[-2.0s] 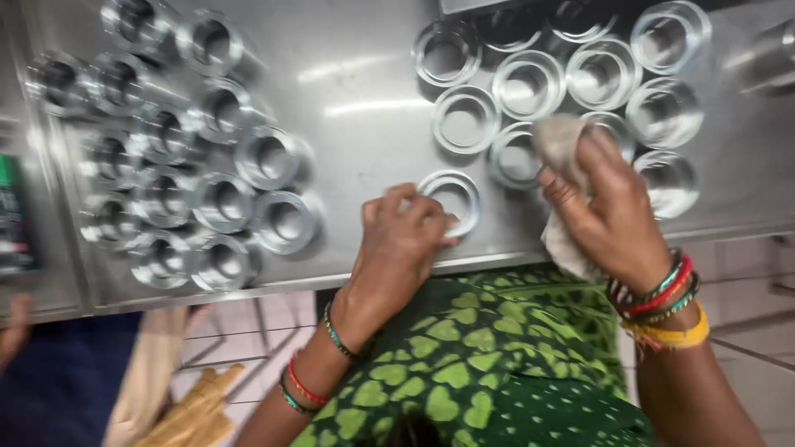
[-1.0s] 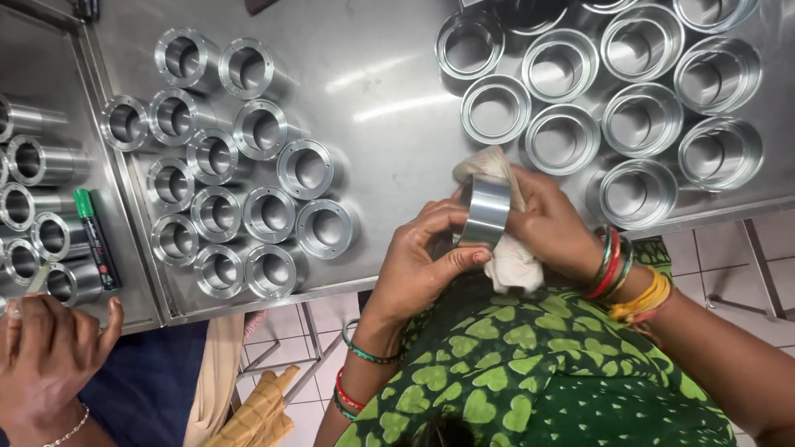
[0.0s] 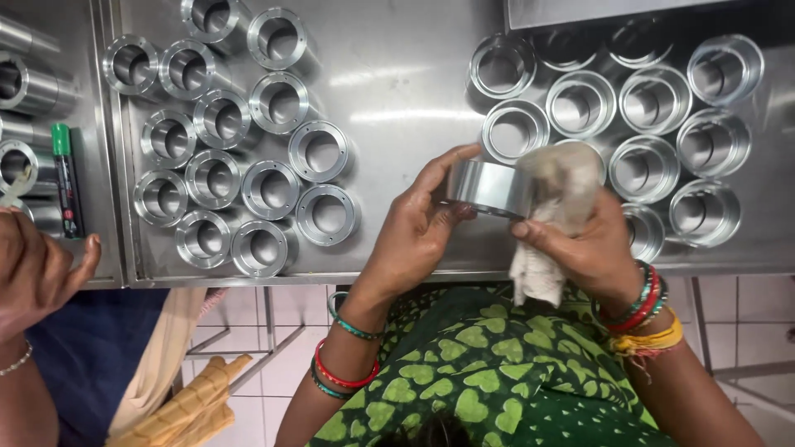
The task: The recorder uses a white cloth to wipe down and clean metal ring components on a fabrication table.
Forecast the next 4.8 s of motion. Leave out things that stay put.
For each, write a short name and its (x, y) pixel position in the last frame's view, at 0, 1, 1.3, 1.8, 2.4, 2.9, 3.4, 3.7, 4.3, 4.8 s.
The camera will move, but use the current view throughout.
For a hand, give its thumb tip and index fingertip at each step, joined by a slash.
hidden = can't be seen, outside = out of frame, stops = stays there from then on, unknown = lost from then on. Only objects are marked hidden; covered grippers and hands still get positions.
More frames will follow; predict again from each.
white cloth: (553, 211) (555, 212) (579, 210) (481, 230) (523, 214) (532, 213) (540, 206) (526, 208) (559, 183) (529, 193)
short metal ring: (489, 189) (431, 167) (366, 102) stops
short metal ring: (515, 130) (515, 130) (515, 130) (507, 177) (498, 222) (493, 204) (487, 177) (480, 175) (502, 151) (491, 154)
left hand: (470, 210)/(484, 155) (470, 197)/(449, 131) (476, 176)/(508, 138) (492, 243)/(490, 220) (512, 259)/(506, 242) (495, 255)/(480, 214) (466, 205)/(456, 135) (465, 192)/(467, 140) (465, 189)/(458, 112) (462, 184)/(463, 124)
right hand: (522, 228)/(534, 175) (516, 216)/(531, 174) (555, 207)/(586, 154) (487, 238)/(492, 222) (528, 226)/(508, 189) (515, 213)/(511, 172) (505, 222)/(519, 175) (488, 222)/(505, 176) (519, 196)/(542, 151) (487, 204)/(510, 153)

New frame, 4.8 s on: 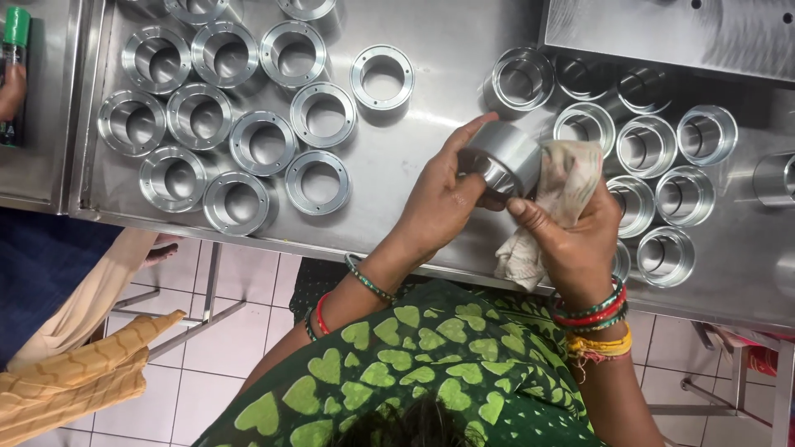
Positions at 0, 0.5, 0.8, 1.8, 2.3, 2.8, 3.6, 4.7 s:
white cloth: (555, 199) (478, 216) (474, 177) (534, 200) (548, 218) (579, 210) (582, 206) (589, 225)
short metal ring: (501, 159) (441, 173) (402, 142) stops
short metal ring: (578, 191) (578, 191) (578, 191) (501, 220) (517, 218) (528, 196) (521, 166) (418, 195)
left hand: (486, 177)/(499, 117) (424, 201)/(409, 150) (424, 204)/(440, 197) (506, 247)/(514, 222) (532, 254)/(528, 236) (526, 237)/(521, 197) (507, 199)/(515, 120) (513, 142)/(540, 116)
right hand: (511, 201)/(545, 155) (459, 186)/(465, 165) (455, 166)/(458, 142) (519, 224)/(527, 194) (539, 223)/(534, 187) (556, 218)/(567, 177) (540, 214)/(570, 174) (587, 216)/(585, 172)

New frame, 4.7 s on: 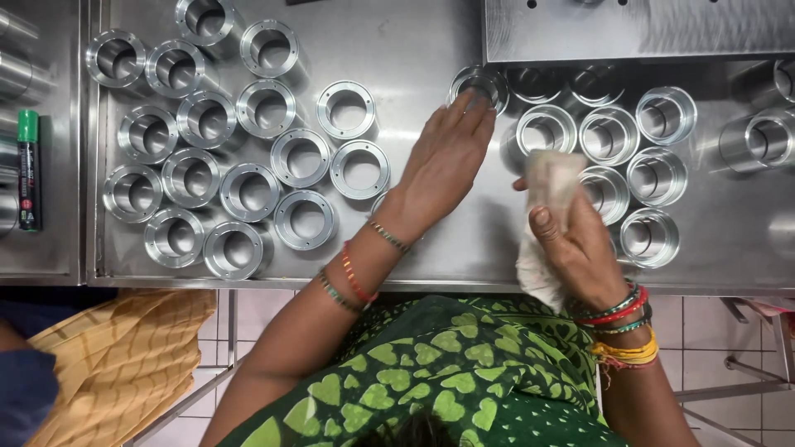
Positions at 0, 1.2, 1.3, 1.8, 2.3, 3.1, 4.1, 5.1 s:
white cloth: (547, 217) (515, 278) (512, 270) (547, 208) (548, 191) (527, 230) (643, 243) (544, 234)
short metal ring: (478, 91) (492, 217) (496, 212) (499, 173) (491, 152) (474, 184) (424, 162) (424, 162)
short metal ring: (545, 133) (545, 133) (545, 133) (545, 133) (545, 133) (545, 133) (545, 133) (522, 241)
left hand: (466, 150)/(485, 122) (500, 263)/(500, 233) (499, 259)/(496, 229) (464, 195)/(481, 142) (466, 202)/(475, 130) (494, 178)/(494, 146) (483, 176)/(520, 144) (524, 275)/(515, 258)
right hand: (541, 210)/(537, 167) (501, 228)/(484, 204) (505, 222)/(493, 195) (514, 215)/(537, 175) (506, 199)/(535, 156) (479, 229)/(510, 201) (616, 221)/(644, 204) (538, 245)/(535, 215)

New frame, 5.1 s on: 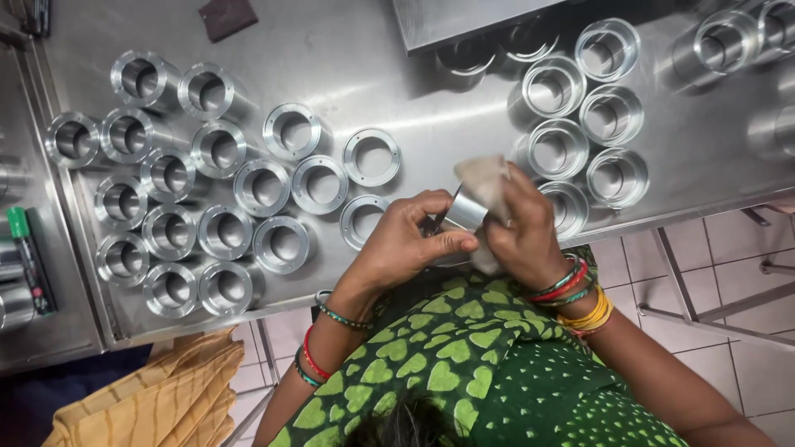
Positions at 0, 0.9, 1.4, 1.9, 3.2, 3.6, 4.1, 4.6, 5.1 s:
white cloth: (487, 199) (503, 190) (688, 159) (655, 169) (514, 240) (577, 184) (542, 191) (683, 170) (544, 181)
short metal ring: (466, 211) (437, 168) (425, 216) (401, 215) stops
short metal ring: (560, 210) (560, 210) (560, 210) (520, 205) (504, 198) (502, 172) (485, 151) (448, 156) (412, 160)
short metal ring: (556, 149) (556, 149) (556, 149) (556, 149) (556, 149) (556, 149) (556, 149) (556, 149) (517, 174)
left hand: (474, 243)/(467, 228) (438, 197)/(425, 113) (441, 203)/(445, 199) (507, 240)/(513, 235) (508, 247)/(509, 204) (464, 187)/(491, 140) (465, 157)/(466, 107) (446, 150)/(450, 147) (515, 197)/(513, 172)
right hand: (486, 210)/(472, 183) (468, 205)/(487, 156) (639, 156)/(675, 127) (625, 165)/(653, 133) (510, 200)/(490, 178) (528, 208)/(553, 143) (511, 195)/(530, 153) (650, 154)/(685, 126) (550, 196)/(553, 175)

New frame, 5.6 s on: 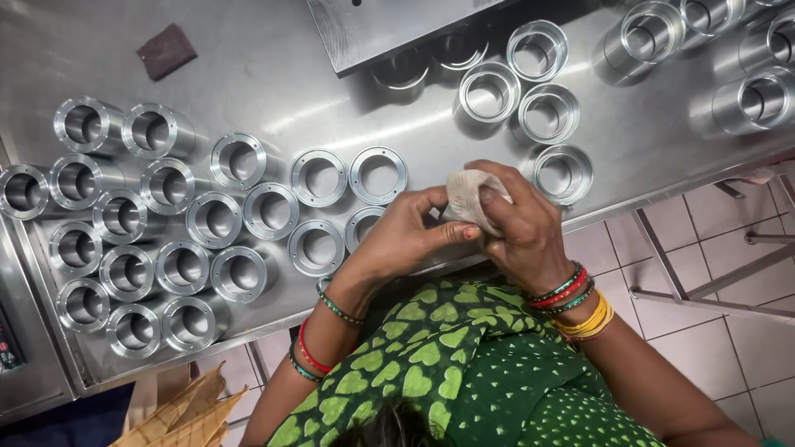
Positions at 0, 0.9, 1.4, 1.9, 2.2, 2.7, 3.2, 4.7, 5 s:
white cloth: (472, 201) (510, 205) (693, 158) (671, 151) (544, 181) (505, 187) (521, 193) (613, 167) (536, 182)
short metal ring: (471, 182) (435, 186) (434, 229) (394, 238) stops
short metal ring: (562, 174) (562, 174) (562, 174) (551, 185) (510, 179) (486, 209) (479, 186) (417, 169) (417, 169)
short metal ring: (548, 113) (548, 113) (548, 113) (548, 113) (548, 113) (548, 113) (548, 113) (515, 157) (516, 188)
left hand: (475, 235)/(480, 216) (452, 184)/(450, 129) (442, 210)/(453, 200) (538, 214)/(543, 209) (515, 197)/(506, 180) (500, 232)/(506, 206) (480, 235)/(472, 207) (517, 195)/(512, 181) (504, 234)/(507, 206)
right hand: (487, 217)/(480, 187) (477, 215)/(494, 172) (661, 149)/(700, 117) (635, 150)/(667, 107) (534, 197)/(532, 163) (505, 201)/(494, 162) (504, 196)/(500, 156) (584, 175)/(600, 144) (521, 184)/(514, 153)

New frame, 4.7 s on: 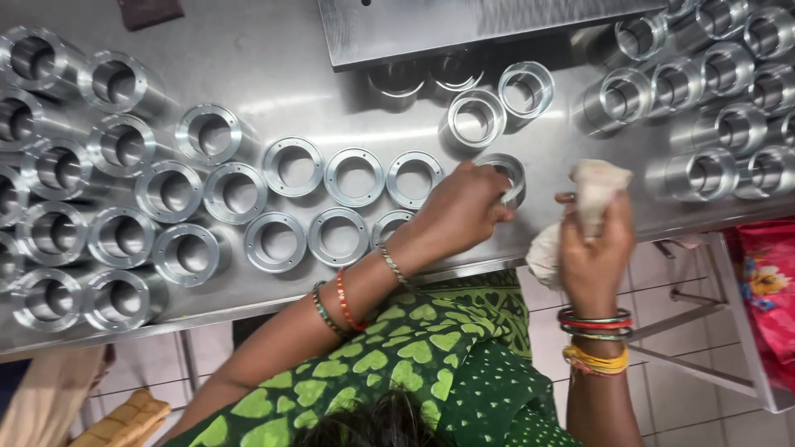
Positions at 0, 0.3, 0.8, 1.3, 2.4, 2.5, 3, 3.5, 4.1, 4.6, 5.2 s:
white cloth: (586, 205) (516, 209) (491, 268) (519, 227) (497, 237) (493, 239) (564, 245) (567, 237) (513, 241) (506, 263) (519, 202)
short metal ring: (499, 181) (499, 212) (488, 214) (473, 185) (513, 193) (509, 192) (501, 194) (455, 237) stops
short metal ring: (476, 119) (476, 119) (476, 119) (476, 119) (476, 119) (476, 119) (476, 119) (476, 119) (520, 190) (517, 198) (474, 164)
left hand: (495, 218)/(492, 204) (484, 255)/(488, 228) (478, 264)/(481, 239) (447, 212)/(465, 125) (488, 200)/(504, 162) (482, 199)/(500, 163) (475, 187)/(484, 147) (460, 189)/(479, 186) (502, 230)/(507, 205) (503, 243)/(502, 221) (482, 183)/(488, 112)
right hand: (560, 209)/(577, 182) (502, 208)/(499, 178) (488, 218)/(475, 194) (479, 225)/(505, 184) (476, 259)/(485, 231) (478, 263)/(487, 235) (550, 253)/(554, 230) (548, 232)/(557, 213) (518, 190)/(517, 151) (512, 204)/(503, 175) (481, 207)/(509, 162)

